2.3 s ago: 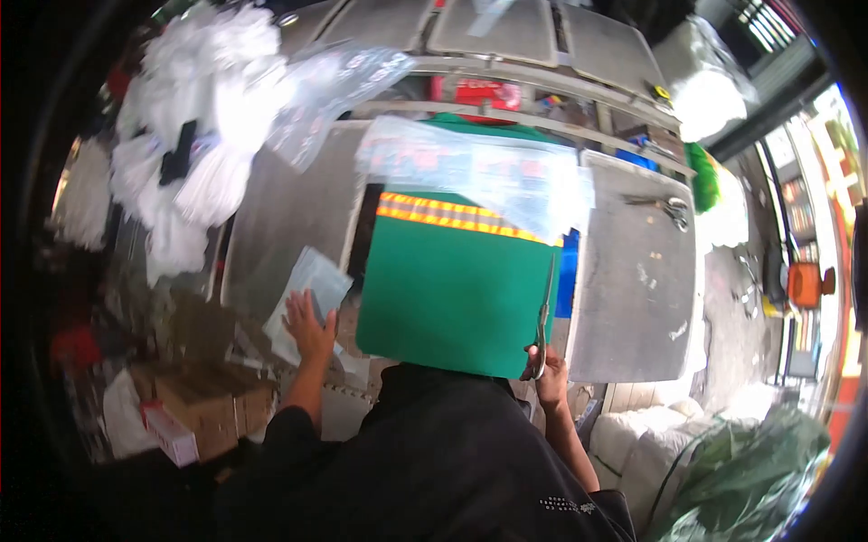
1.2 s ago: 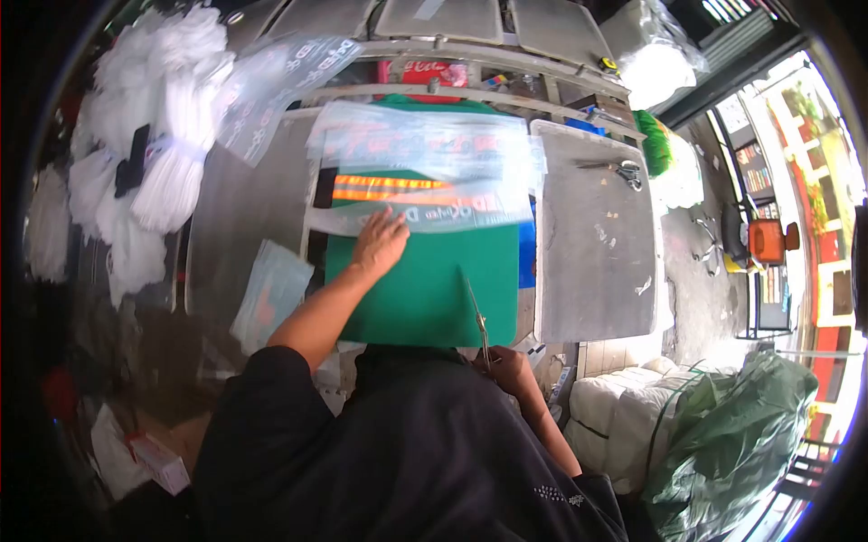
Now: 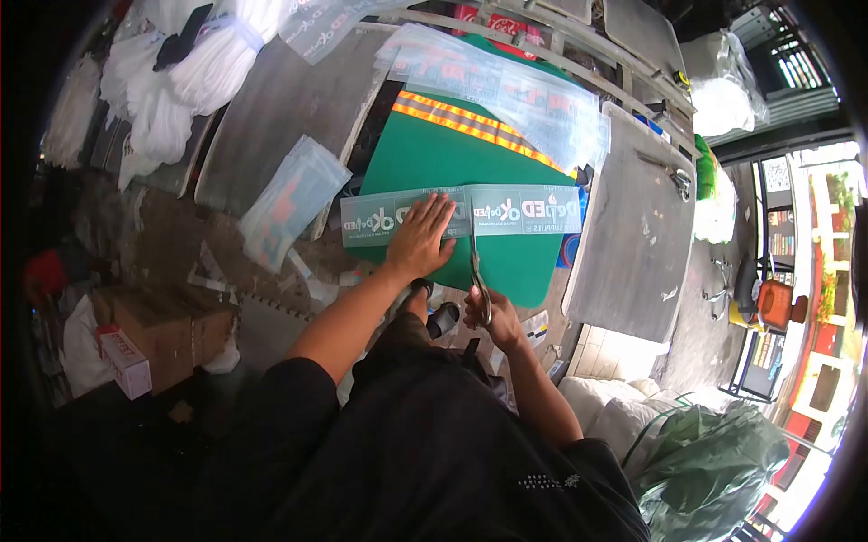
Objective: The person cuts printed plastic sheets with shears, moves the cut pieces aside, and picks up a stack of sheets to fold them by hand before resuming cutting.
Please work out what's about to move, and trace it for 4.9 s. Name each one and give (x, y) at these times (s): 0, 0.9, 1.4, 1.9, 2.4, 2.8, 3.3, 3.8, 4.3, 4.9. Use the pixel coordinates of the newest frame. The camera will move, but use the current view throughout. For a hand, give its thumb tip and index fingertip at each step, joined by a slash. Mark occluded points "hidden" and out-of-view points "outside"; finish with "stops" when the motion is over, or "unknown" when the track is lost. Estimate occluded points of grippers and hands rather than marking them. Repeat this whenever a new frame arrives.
large metal shears: (476, 264) (531, 262) (584, 325) (553, 282) (556, 263) (585, 254) (567, 263) (548, 289) (485, 326) (475, 290)
printed plastic strip: (461, 213) (494, 205) (529, 207) (405, 255) (259, 207) hidden hidden hidden hidden hidden
printed plastic strip: hidden hidden hidden hidden hidden hidden (511, 93) (492, 141) (472, 224) (462, 227)
left hand: (452, 236)/(451, 199) (491, 228)/(501, 189) (565, 240)/(560, 187) (403, 272)/(411, 239) (277, 199)/(261, 176) (423, 101)/(417, 72) (479, 94)/(490, 82) (463, 153)/(464, 145) (452, 249)/(457, 213) (454, 250)/(452, 207)
right hand: (471, 286)/(469, 299) (515, 286)/(511, 293) (563, 337)/(560, 347) (540, 297)/(537, 305) (539, 283)/(535, 291) (567, 272)/(560, 280) (549, 279)/(546, 287) (533, 316)/(532, 321) (487, 356)/(478, 360) (467, 314)/(469, 326)

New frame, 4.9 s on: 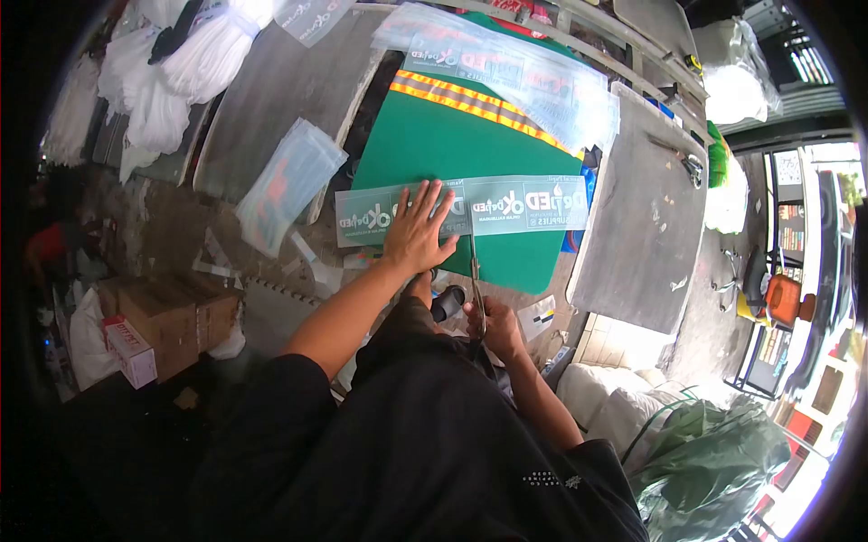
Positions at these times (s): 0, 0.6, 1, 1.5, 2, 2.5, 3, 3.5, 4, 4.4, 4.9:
large metal shears: (475, 275) (473, 244) (516, 260) (572, 320) (539, 270) (524, 241) (540, 210) (530, 258) (485, 313) (487, 278) (488, 257)
printed plastic strip: (461, 209) (465, 204) (493, 204) (528, 205) (382, 222) (228, 195) hidden hidden hidden hidden hidden
printed plastic strip: hidden hidden hidden hidden hidden hidden hidden (500, 100) (476, 208) stops
left hand: (453, 233)/(451, 188) (442, 232)/(452, 189) (483, 225)/(494, 184) (572, 254)/(572, 194) (376, 245)/(386, 210) (251, 177)/(237, 153) (436, 86)/(440, 48) (467, 97)/(488, 84) (435, 237)/(452, 206) (447, 235)/(462, 198) unknown
right hand: (465, 300)/(468, 313) (460, 262)/(466, 278) (501, 286)/(499, 291) (550, 339)/(546, 343) (518, 304)/(522, 307) (507, 272)/(511, 278) (518, 234)/(520, 243) (509, 286)/(512, 291) (487, 345)/(474, 346) (485, 303)/(475, 310) (481, 276)/(479, 290)

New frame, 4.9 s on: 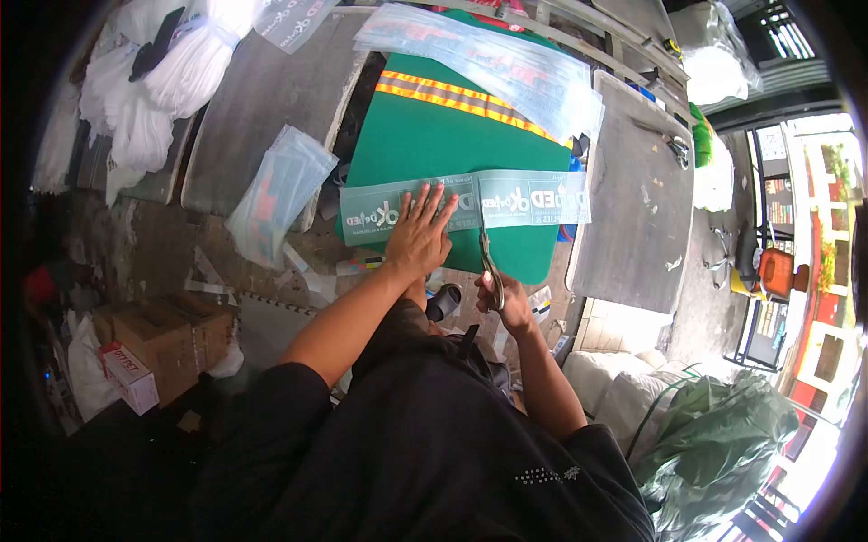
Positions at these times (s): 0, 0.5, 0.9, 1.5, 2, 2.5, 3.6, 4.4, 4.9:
large metal shears: (487, 251) (486, 231) (546, 264) (571, 303) (537, 222) (580, 199) (557, 224) (510, 305) (497, 270)
printed plastic strip: (468, 201) (468, 198) (519, 191) (472, 233) (147, 221) (285, 176) hidden hidden hidden
printed plastic strip: hidden hidden hidden hidden hidden hidden (470, 80) (487, 206) (480, 207)
right hand: (482, 270)/(481, 284) (477, 247)/(479, 264) (532, 290)/(525, 297) (554, 326)/(550, 331) (527, 253)/(525, 261) (564, 220)/(558, 230) (538, 245)/(532, 255) (515, 334)/(508, 337) (492, 295)/(494, 308)

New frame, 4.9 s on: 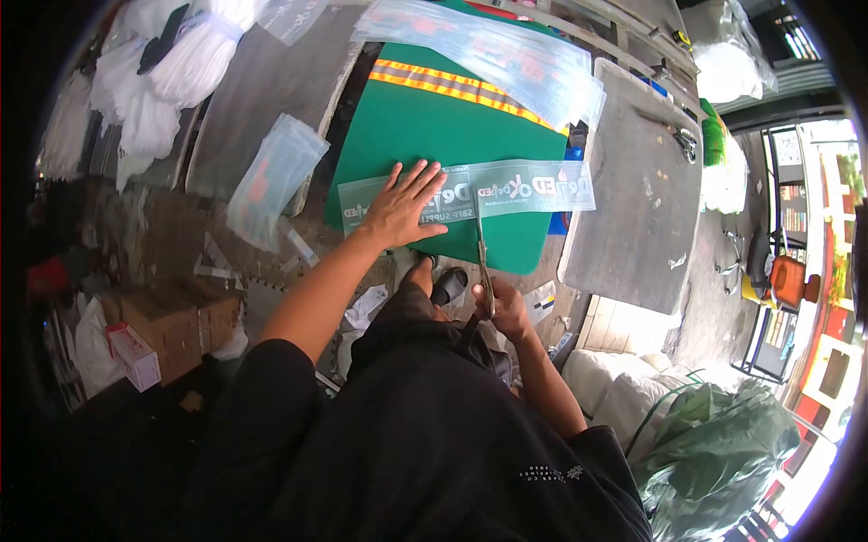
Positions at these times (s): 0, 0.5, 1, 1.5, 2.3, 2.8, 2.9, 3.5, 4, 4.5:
large metal shears: (483, 257) (484, 245) (496, 231) (596, 293) (517, 202) (518, 181) (520, 171) (511, 191) (502, 241) (468, 264)
printed plastic strip: (465, 192) (436, 192) (407, 192) (529, 179) (380, 204) (251, 187) (274, 170) hidden hidden hidden
printed plastic strip: hidden hidden hidden hidden hidden hidden hidden (472, 41) (472, 103) (447, 179)
right hand: (475, 283)/(479, 297) (474, 261)/(475, 272) (487, 258)/(488, 267) (580, 311)/(573, 323) (508, 236)/(510, 246) (506, 213)/(507, 221) (509, 201)/(511, 211) (496, 219)/(503, 230) (490, 274)/(503, 284) (470, 292)/(461, 301)

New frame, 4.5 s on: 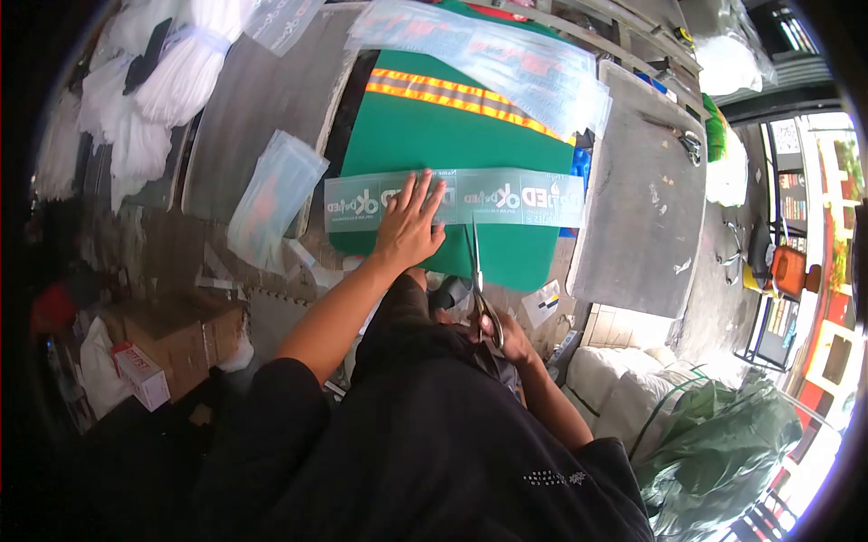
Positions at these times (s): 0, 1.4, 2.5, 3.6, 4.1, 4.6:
large metal shears: (479, 285) (481, 235) (572, 283) (588, 213) (556, 222) (514, 243)
printed plastic strip: (454, 198) (389, 199) (410, 260) hidden hidden hidden
left hand: (438, 223)/(441, 180) (427, 210)/(425, 168) (434, 287)/(446, 256) (390, 78)/(387, 42) (440, 59)/(448, 57) (448, 64)/(460, 45)
right hand: (482, 314)/(472, 320) (472, 257)/(471, 269) (561, 298)/(555, 311) (566, 235)/(559, 245) (533, 245)/(531, 257) (508, 282)/(517, 287)

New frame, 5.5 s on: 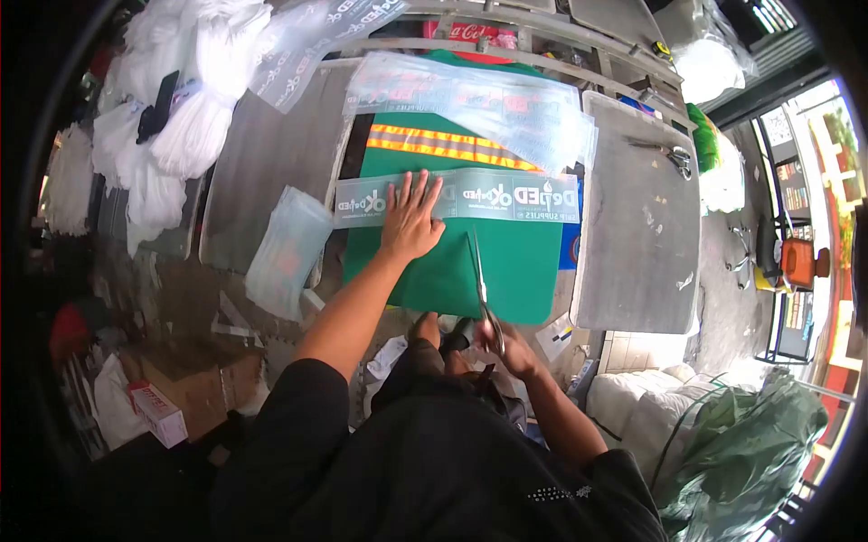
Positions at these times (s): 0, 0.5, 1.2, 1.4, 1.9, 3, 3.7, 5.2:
large metal shears: (481, 291) (459, 252) (455, 224) (462, 217) (581, 289) (493, 253) (512, 222) (505, 197)
stack of cut plastic sheets: (287, 252) (287, 252) (287, 252) (287, 252) (287, 252) (287, 252) (303, 251) (445, 242)
printed plastic strip: (457, 196) (452, 197) (450, 195) (389, 194) (516, 191) (238, 276) hidden hidden
left hand: (434, 217)/(436, 178) (441, 216)/(436, 175) (439, 214)/(433, 173) (423, 202)/(420, 167) (568, 220)/(542, 166) (253, 259)/(233, 242) (245, 286)/(266, 277) (370, 265)/(367, 251)
right hand: (482, 326)/(480, 336) (452, 266)/(453, 284) (443, 236)/(447, 252) (461, 249)/(451, 249) (559, 328)/(545, 313) (483, 291)/(489, 286) (504, 252)/(517, 252) (487, 278)/(493, 254)

